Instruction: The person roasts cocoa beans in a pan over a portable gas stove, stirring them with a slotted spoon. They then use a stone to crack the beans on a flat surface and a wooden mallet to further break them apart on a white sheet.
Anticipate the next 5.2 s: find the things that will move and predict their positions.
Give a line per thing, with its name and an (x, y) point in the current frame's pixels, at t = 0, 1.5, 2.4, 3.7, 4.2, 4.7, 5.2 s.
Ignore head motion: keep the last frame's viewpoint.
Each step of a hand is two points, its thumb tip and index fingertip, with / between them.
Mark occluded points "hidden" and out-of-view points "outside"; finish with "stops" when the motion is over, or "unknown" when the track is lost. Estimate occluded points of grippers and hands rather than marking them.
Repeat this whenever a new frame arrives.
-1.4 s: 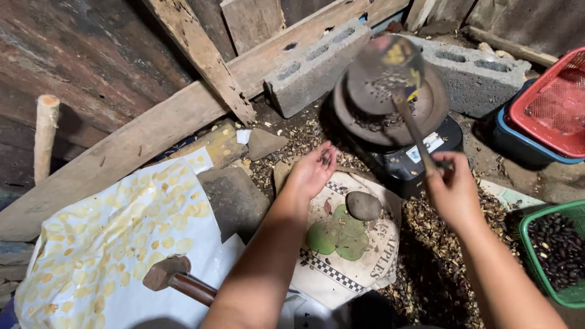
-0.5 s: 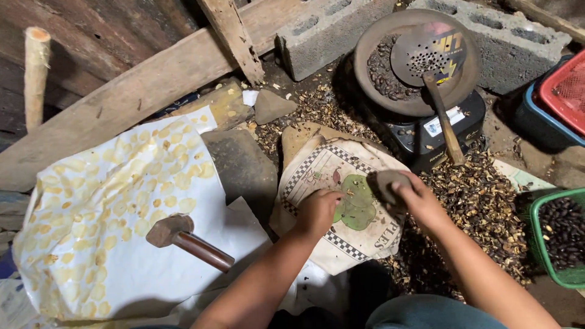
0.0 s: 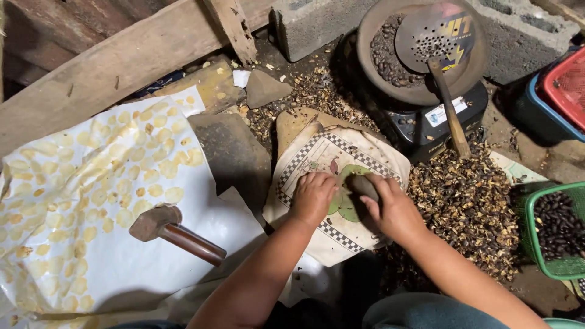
slotted metal spoon with wooden handle: (433, 55) (433, 55) (433, 55) (433, 55) (433, 55) (439, 51) (481, 48)
round grey stone: (364, 188) (381, 178) (387, 190) stops
small handful of roasted beans: hidden (343, 182) (305, 177) (374, 186) (392, 144) hidden hidden
left hand: (337, 188)/(338, 179) (317, 181)/(318, 175) (295, 167)/(309, 163) (347, 165)/(353, 161) (376, 240)/(380, 217) (327, 278)/(326, 278) (321, 246)/(322, 227)
right hand: (365, 200)/(368, 176) (376, 187)/(386, 167) (339, 189)/(339, 187) (383, 189)/(367, 177) (402, 140)/(386, 137) (457, 127)/(457, 113) (494, 130)/(495, 112)

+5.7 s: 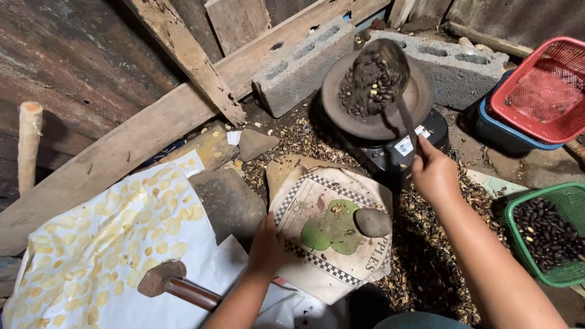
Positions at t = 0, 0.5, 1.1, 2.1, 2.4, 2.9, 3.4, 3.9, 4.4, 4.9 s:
slotted metal spoon with wooden handle: (391, 84) (391, 98) (391, 98) (396, 85) (394, 105) (388, 80) (388, 83) (380, 101) (392, 94) (374, 104)
round grey stone: (372, 222) (372, 222) (444, 177) (338, 244) stops
apple-print cloth with checkered border: (331, 231) (330, 231) (377, 218) (329, 231) stops
left hand: (282, 235)/(272, 215) (276, 218)/(269, 218) (375, 211)/(384, 204) (321, 235)/(317, 210) (320, 234)/(317, 211) (317, 235)/(315, 211) stops
right hand: (418, 163)/(420, 141) (379, 192)/(376, 176) (422, 196)/(439, 147) (432, 165)/(436, 150) (446, 186)/(449, 165) (424, 159)/(430, 140) (409, 156)/(416, 142) (415, 159)/(416, 154) (422, 163)/(426, 155) (413, 170)/(412, 163)

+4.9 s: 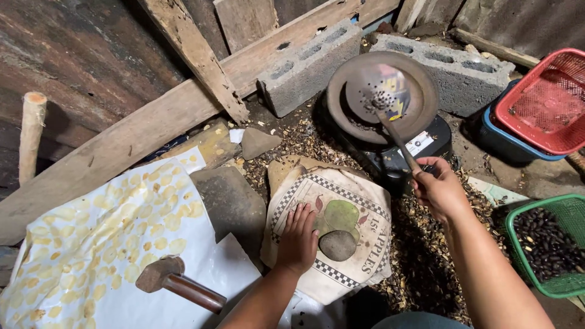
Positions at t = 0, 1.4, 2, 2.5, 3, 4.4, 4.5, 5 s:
slotted metal spoon with wooden handle: (379, 104) (344, 132) (375, 97) stops
round grey stone: (337, 245) (337, 245) (337, 245) (371, 216) (354, 217) (335, 199) (328, 200) (346, 186)
small handful of roasted beans: hidden (327, 131) (326, 180) (325, 213) (316, 215) stops
left hand: (317, 234)/(314, 212) (295, 163)/(309, 161) (322, 219)/(323, 210) (341, 222)/(337, 216) (323, 218)/(322, 201) (321, 214)/(319, 206) (318, 216)/(315, 207) (315, 214)/(315, 209)
right hand: (416, 172)/(416, 164) (418, 214)/(416, 193) (351, 204)/(340, 209) (370, 229)/(377, 208) (357, 228)/(362, 210) (343, 212)/(343, 193) (336, 212)/(336, 193) (352, 196)/(354, 176)

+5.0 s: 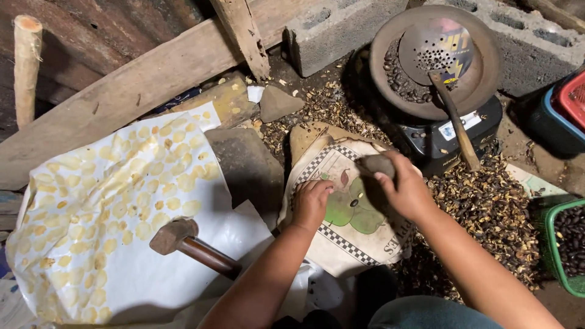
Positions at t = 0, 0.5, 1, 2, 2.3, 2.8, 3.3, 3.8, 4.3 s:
round grey stone: (377, 166) (367, 168) (343, 175) (334, 163) stops
mallet with brown handle: (189, 244) (189, 244) (189, 244) (189, 244) (189, 244) (189, 244) (189, 244) (189, 244) (189, 215)
small handful of roasted beans: (354, 202) (354, 202) (354, 202) (354, 202) (354, 202) (340, 209) (311, 239) (119, 219) hidden
left hand: (332, 191)/(332, 185) (333, 190)/(334, 184) (328, 191)/(328, 176) (334, 201)/(326, 186) (334, 193)/(329, 189) (322, 192)/(335, 191) (320, 206)/(323, 210) (184, 170)/(201, 168) (189, 189)/(192, 181)
right hand: (377, 177)/(382, 155) (370, 179)/(370, 160) (348, 189)/(350, 166) (391, 178)/(386, 169) (380, 210)/(382, 200) (351, 205)/(351, 194) (399, 110)/(410, 100) (287, 214)/(275, 205) (231, 219)/(243, 203)

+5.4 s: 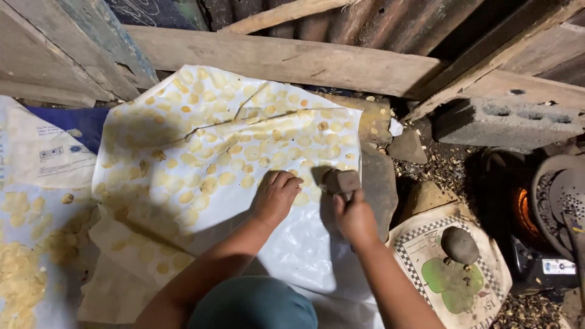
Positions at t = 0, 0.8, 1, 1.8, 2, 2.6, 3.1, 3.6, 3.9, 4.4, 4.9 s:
slotted metal spoon with wooden handle: (571, 212) (571, 212) (571, 212) (571, 212) (571, 212) (571, 212) (571, 212) (571, 212) (571, 212) outside outside
mallet with brown handle: (344, 186) (421, 195) (367, 204) (392, 192) (429, 202) (385, 191) (369, 203) (328, 224) (343, 237) stops
white sheet with flattened yellow chips: (233, 174) (233, 174) (233, 174) (233, 174) (233, 174) (233, 174) (233, 174) (232, 177) (259, 176) (300, 175) (300, 175)
left hand: (302, 188)/(301, 181) (331, 194)/(329, 194) (324, 190)/(326, 186) (328, 196)/(334, 190) (343, 194)/(347, 181) (305, 188)/(296, 156) (308, 191)/(299, 159) (301, 170)/(291, 143) (308, 193)/(307, 153) (413, 271)/(426, 263) (385, 294)/(395, 273)
right hand: (340, 196)/(357, 200) (397, 206)/(393, 228) (365, 214)/(374, 215) (372, 208)/(384, 215) (396, 210)/(396, 222) (367, 204)/(385, 207) (354, 214)/(370, 216) (325, 243)/(339, 229) (503, 281)/(510, 281) (583, 321)/outside (577, 324)/outside

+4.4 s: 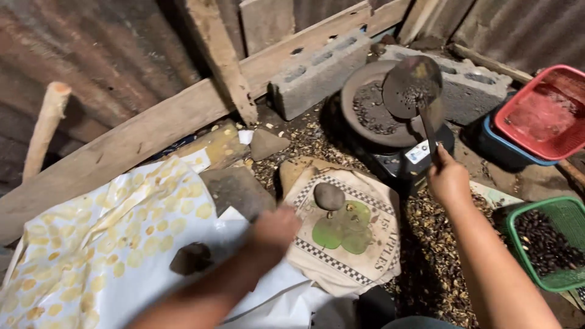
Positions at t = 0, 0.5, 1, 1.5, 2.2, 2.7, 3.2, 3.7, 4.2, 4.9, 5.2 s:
slotted metal spoon with wooden handle: (416, 96) (406, 96) (392, 105) (398, 107) (406, 111) (407, 115) (384, 117) (378, 119) (372, 121) (414, 93) (385, 121)
left hand: (291, 236)/(295, 222) (317, 261)/(312, 239) (316, 264)/(311, 240) (318, 263)/(312, 239) (317, 263)/(312, 240) (317, 263)/(312, 241) (317, 264)/(311, 243) (318, 264)/(312, 245) (320, 252)/(312, 249) (311, 191)/(320, 197) (326, 234)/(327, 227)
right hand: (434, 169)/(439, 148) (424, 176)/(428, 147) (421, 185)/(422, 153) (412, 172)/(412, 158) (428, 167)/(436, 162) (435, 169)/(435, 169) (423, 175)/(425, 171) (420, 177)/(421, 173) (418, 181)/(419, 175) (445, 164)/(457, 153) (419, 164)/(424, 160)

